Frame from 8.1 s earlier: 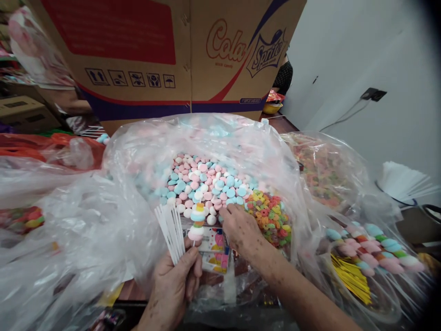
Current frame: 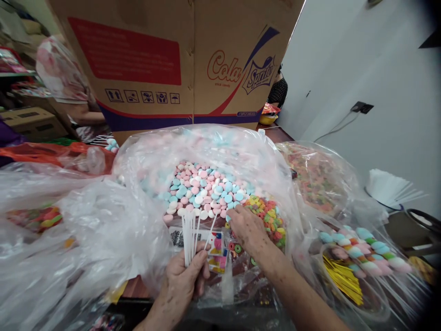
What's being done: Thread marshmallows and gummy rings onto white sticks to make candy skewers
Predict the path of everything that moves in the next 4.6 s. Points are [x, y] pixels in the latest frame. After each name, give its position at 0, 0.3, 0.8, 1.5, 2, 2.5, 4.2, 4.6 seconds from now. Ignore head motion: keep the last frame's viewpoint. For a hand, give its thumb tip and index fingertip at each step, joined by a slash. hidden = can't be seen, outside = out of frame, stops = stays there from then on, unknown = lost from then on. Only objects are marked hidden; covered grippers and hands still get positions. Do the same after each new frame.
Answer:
bundle of white sticks: [189, 237] [190, 237] [190, 237] [192, 236] [191, 236] [191, 237] [202, 237] [200, 237]
right hand: [235, 219]/[229, 221] [230, 214]/[227, 217] [231, 209]/[226, 208] [231, 218]/[228, 224] [227, 218]/[224, 220] [225, 221]/[220, 223] [228, 214]/[220, 206] [227, 222]/[214, 214]

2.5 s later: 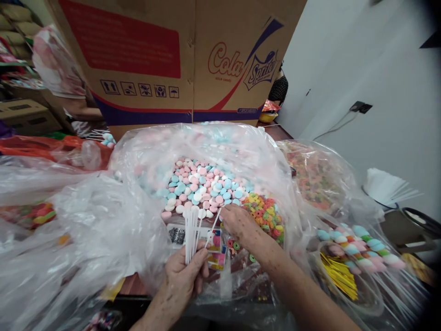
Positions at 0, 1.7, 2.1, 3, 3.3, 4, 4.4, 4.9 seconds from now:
bundle of white sticks: [191, 234] [202, 234] [200, 234] [197, 233] [197, 234] [207, 237] stops
white skewer stick: [213, 227] [216, 231] [214, 234] [213, 232] [214, 232] [223, 236] [223, 236] [220, 237]
blue and pink marshmallow: hidden [224, 210] [220, 218] [212, 234] [213, 235] [221, 239] stops
orange gummy ring: hidden hidden hidden hidden hidden [235, 217] [236, 216] [227, 223]
left hand: [210, 247]/[209, 252] [211, 247]/[212, 250] [209, 248]/[211, 251] [206, 248]/[209, 251] [207, 248]/[210, 250] [212, 253]/[216, 259] stops
right hand: [225, 218]/[220, 221] [229, 212]/[220, 203] [227, 220]/[214, 211] [241, 233]/[238, 237] [237, 227]/[237, 236] [237, 219]/[239, 214] [236, 220]/[237, 214] [234, 228]/[225, 226]

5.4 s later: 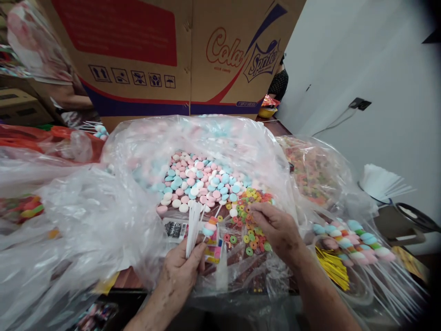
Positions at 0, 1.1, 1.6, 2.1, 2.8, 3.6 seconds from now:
bundle of white sticks: [194, 228] [193, 228] [192, 227] [184, 225] stops
white skewer stick: [211, 226] [210, 225] [210, 223] [204, 222] stops
blue and pink marshmallow: [209, 229] [209, 229] [209, 228] [203, 225] stops
orange gummy ring: [213, 221] [212, 220] [211, 219] [205, 217] stops
left hand: [205, 242]/[206, 246] [209, 240]/[206, 242] [209, 240]/[206, 244] [202, 238]/[201, 247] [199, 237]/[199, 239] [200, 237]/[200, 239]
right hand: [253, 212]/[246, 212] [236, 227]/[234, 231] [240, 201]/[233, 202] [231, 204]/[226, 204] [219, 207]/[213, 208] [225, 211]/[218, 214]

